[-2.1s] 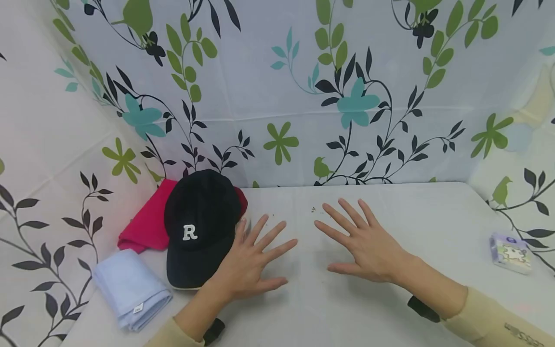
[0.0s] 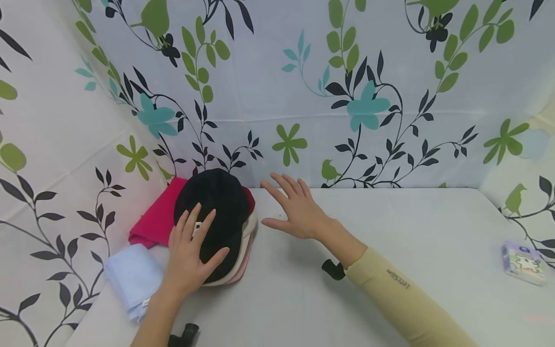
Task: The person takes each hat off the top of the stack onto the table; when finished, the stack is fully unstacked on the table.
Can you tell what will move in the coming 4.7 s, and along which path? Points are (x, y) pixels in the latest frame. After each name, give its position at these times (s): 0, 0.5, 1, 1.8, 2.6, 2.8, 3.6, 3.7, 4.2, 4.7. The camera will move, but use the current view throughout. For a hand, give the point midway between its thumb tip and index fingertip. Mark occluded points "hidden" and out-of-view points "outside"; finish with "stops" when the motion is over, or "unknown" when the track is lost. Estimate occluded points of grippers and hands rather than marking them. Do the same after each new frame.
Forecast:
black cap with white R: (211, 222) (211, 222) (211, 222) (211, 222) (207, 224) (206, 224) (208, 218) (209, 217) (212, 211) (218, 205)
left hand: (216, 230) (196, 230) (181, 231) (178, 244) (180, 248) (179, 248) (177, 240) (176, 238) (178, 230) (183, 225)
right hand: (259, 201) (243, 191) (221, 185) (211, 182) (211, 186) (211, 186) (214, 177) (215, 176) (218, 170) (227, 163)

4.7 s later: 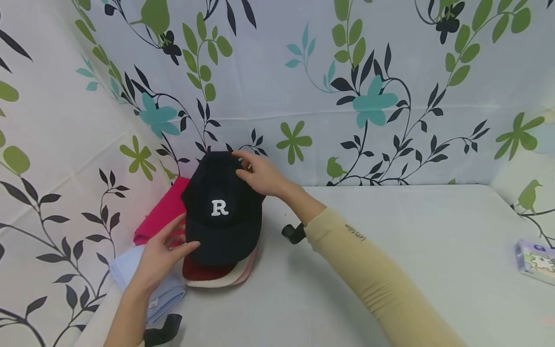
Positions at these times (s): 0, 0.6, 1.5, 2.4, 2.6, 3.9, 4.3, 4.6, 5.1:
black cap with white R: (223, 207) (239, 202) (255, 200) (277, 193) (283, 193) (304, 205) (303, 212) stops
left hand: (188, 225) (203, 221) (220, 218) (243, 212) (249, 211) (275, 222) (278, 229) (278, 234) (277, 236)
right hand: (231, 163) (249, 157) (267, 154) (290, 149) (296, 149) (314, 166) (314, 174) (312, 178) (313, 181)

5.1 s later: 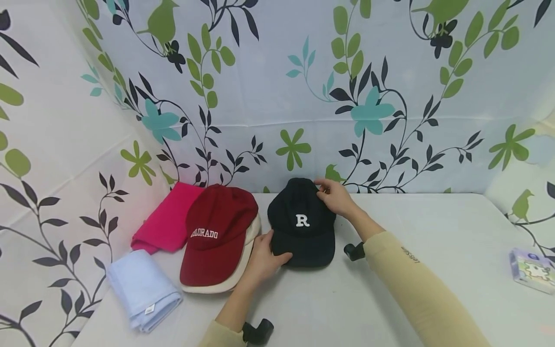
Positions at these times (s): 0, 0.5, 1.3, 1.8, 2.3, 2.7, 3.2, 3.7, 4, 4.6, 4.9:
left hand: (276, 242) (277, 245) (277, 241) (272, 244) (251, 244) (235, 240) (210, 241) (195, 246) (190, 246) (190, 252) (189, 254)
right hand: (312, 187) (312, 189) (313, 184) (305, 188) (301, 201) (299, 214) (298, 226) (301, 241) (303, 246) (301, 248) (297, 247)

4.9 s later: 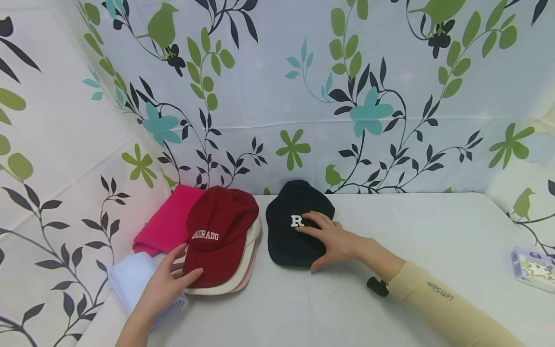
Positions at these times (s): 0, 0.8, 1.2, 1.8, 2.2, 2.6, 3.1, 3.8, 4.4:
dark red Colorado cap: (218, 236) (218, 236) (218, 236) (218, 236) (216, 236) (216, 235) (216, 234) (214, 226) (215, 215)
left hand: (190, 256) (194, 255) (192, 255) (188, 255) (184, 255) (185, 258) (184, 260) (183, 250) (182, 238)
right hand: (298, 248) (292, 247) (288, 231) (244, 212) (225, 205) (224, 202) (224, 201) (223, 191) (225, 180)

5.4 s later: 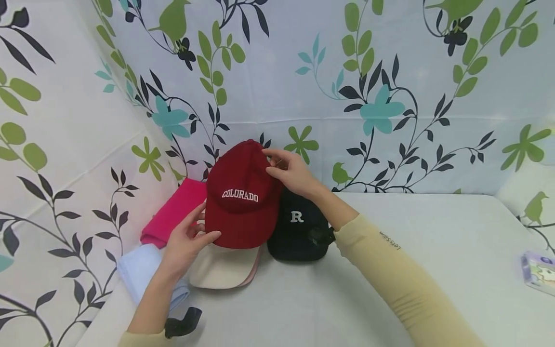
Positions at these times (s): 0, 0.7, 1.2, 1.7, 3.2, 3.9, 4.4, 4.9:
dark red Colorado cap: (243, 195) (275, 190) (302, 186) (323, 188) (365, 201) (366, 209) stops
left hand: (209, 215) (241, 211) (269, 207) (288, 209) (335, 223) (338, 231) stops
right hand: (261, 162) (294, 156) (322, 152) (343, 155) (381, 169) (383, 180) stops

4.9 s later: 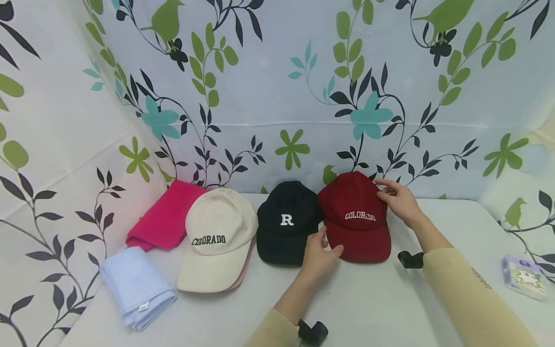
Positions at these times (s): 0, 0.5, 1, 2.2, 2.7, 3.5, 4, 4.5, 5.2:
left hand: (329, 235) (320, 230) (310, 228) (292, 229) (284, 231) (262, 230) (247, 231) (237, 233) (216, 234)
right hand: (373, 186) (370, 183) (351, 201) (346, 236) (346, 234) (343, 218) (330, 212) (315, 209) (290, 206)

